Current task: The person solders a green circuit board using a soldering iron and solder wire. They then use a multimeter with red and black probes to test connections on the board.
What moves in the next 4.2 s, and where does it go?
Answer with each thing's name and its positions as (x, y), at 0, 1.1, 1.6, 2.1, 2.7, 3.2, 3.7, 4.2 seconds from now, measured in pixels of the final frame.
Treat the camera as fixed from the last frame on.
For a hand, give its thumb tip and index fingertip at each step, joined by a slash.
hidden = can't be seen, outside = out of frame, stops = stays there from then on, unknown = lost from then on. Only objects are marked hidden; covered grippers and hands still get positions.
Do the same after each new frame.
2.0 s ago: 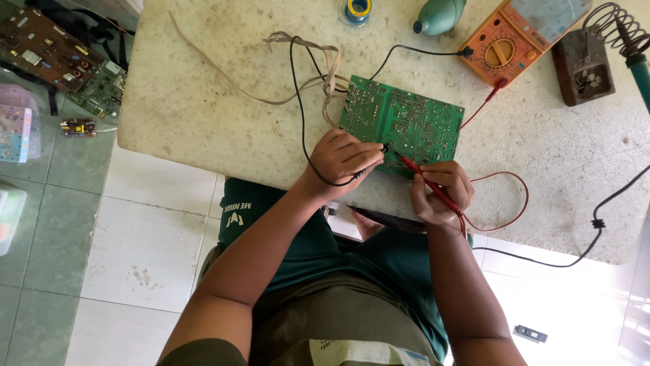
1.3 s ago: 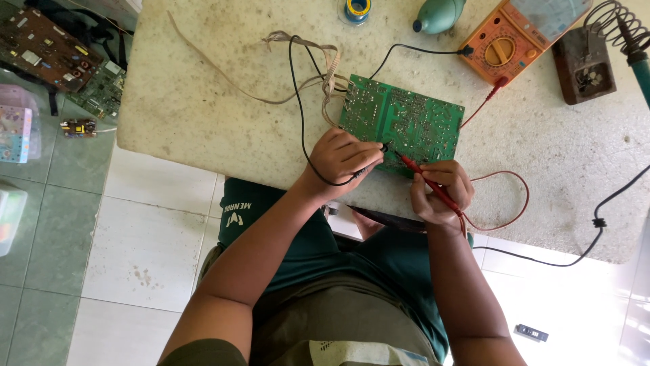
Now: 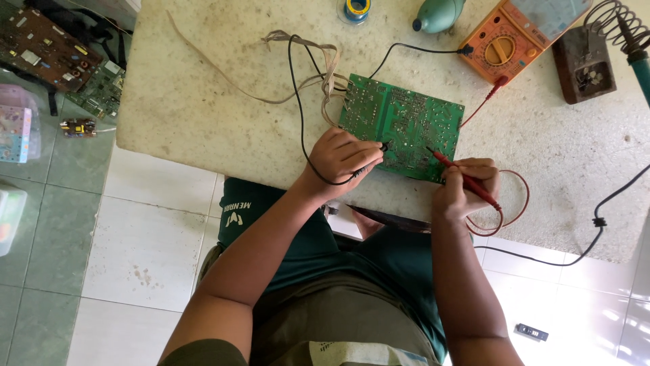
red multimeter probe: (464, 178) (459, 179) (458, 180) (460, 179) (460, 178) (460, 178) (442, 170) (442, 170)
right hand: (452, 166)/(462, 177) (448, 167)/(457, 179) (448, 167)/(455, 178) (449, 166)/(457, 177) (448, 166)/(455, 176) (448, 165)/(456, 176) (429, 155)/(436, 163) (430, 155)/(435, 161)

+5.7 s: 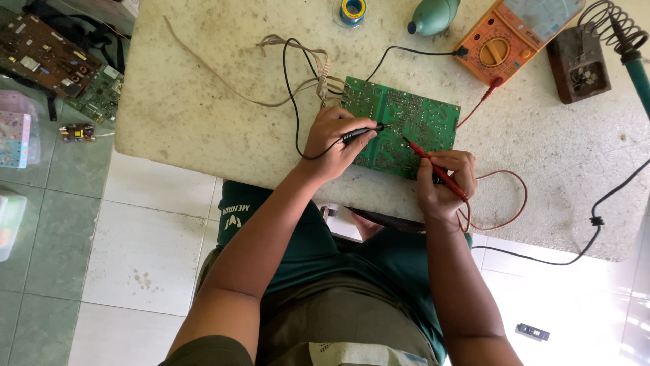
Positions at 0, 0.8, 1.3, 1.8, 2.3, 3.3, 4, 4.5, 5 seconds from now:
red multimeter probe: (438, 171) (438, 171) (438, 171) (437, 171) (442, 172) (513, 113) (495, 107) (488, 108) (490, 110)
black multimeter probe: (362, 131) (362, 132) (364, 132) (362, 133) (363, 131) (389, 57) (387, 66) stops
left hand: (374, 132)/(375, 127) (373, 133)/(374, 128) (373, 131)/(377, 127) (373, 133)/(376, 128) (375, 132)/(377, 127) (398, 62)/(402, 68) (401, 71)/(402, 70) stops
right hand: (425, 156)/(431, 164) (425, 156)/(433, 164) (426, 155)/(432, 163) (426, 156)/(432, 164) (428, 157)/(435, 164) (488, 118)/(498, 112) (464, 109)/(474, 104) (459, 110)/(468, 105) (460, 111)/(469, 106)

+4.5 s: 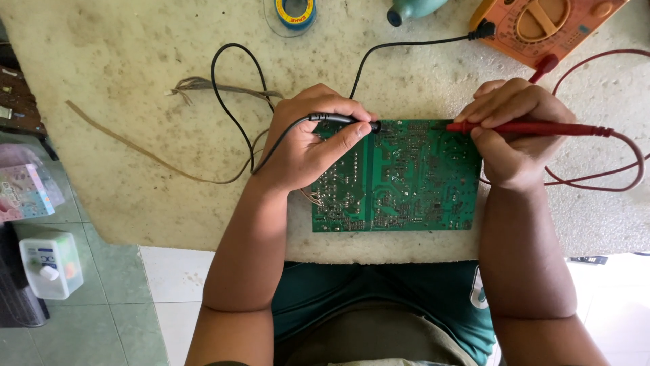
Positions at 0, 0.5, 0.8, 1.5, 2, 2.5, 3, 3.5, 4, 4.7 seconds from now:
red multimeter probe: (526, 128) (528, 130) (529, 131) (530, 129) (530, 129) (531, 129) (541, 135) stops
right hand: (479, 129)/(493, 127) (482, 130)/(493, 129) (481, 131)/(493, 128) (479, 128)/(493, 128) (479, 127)/(494, 129) (478, 127)/(496, 128) (478, 131)/(505, 136) (476, 137)/(498, 142) stops

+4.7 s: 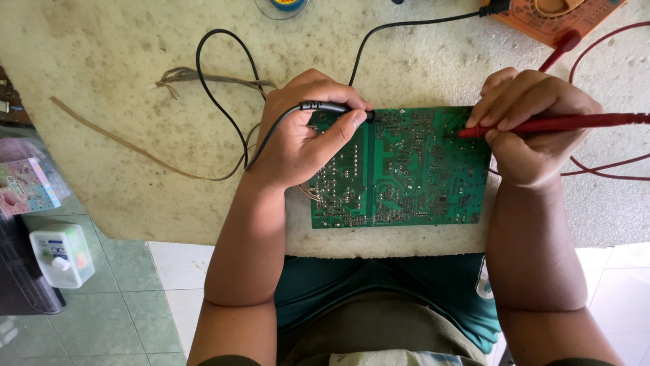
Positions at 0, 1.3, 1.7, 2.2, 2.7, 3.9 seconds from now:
black multimeter probe: (338, 109) (387, 159) (393, 164) stops
left hand: (364, 112)/(365, 110) (413, 161)/(409, 152) (414, 166)/(415, 154) (417, 163)/(419, 152) stops
right hand: (484, 122)/(506, 129) (489, 129)/(500, 128) (493, 131)/(501, 128) (490, 128)/(503, 129) (487, 127)/(504, 128) (501, 129)/(527, 127)

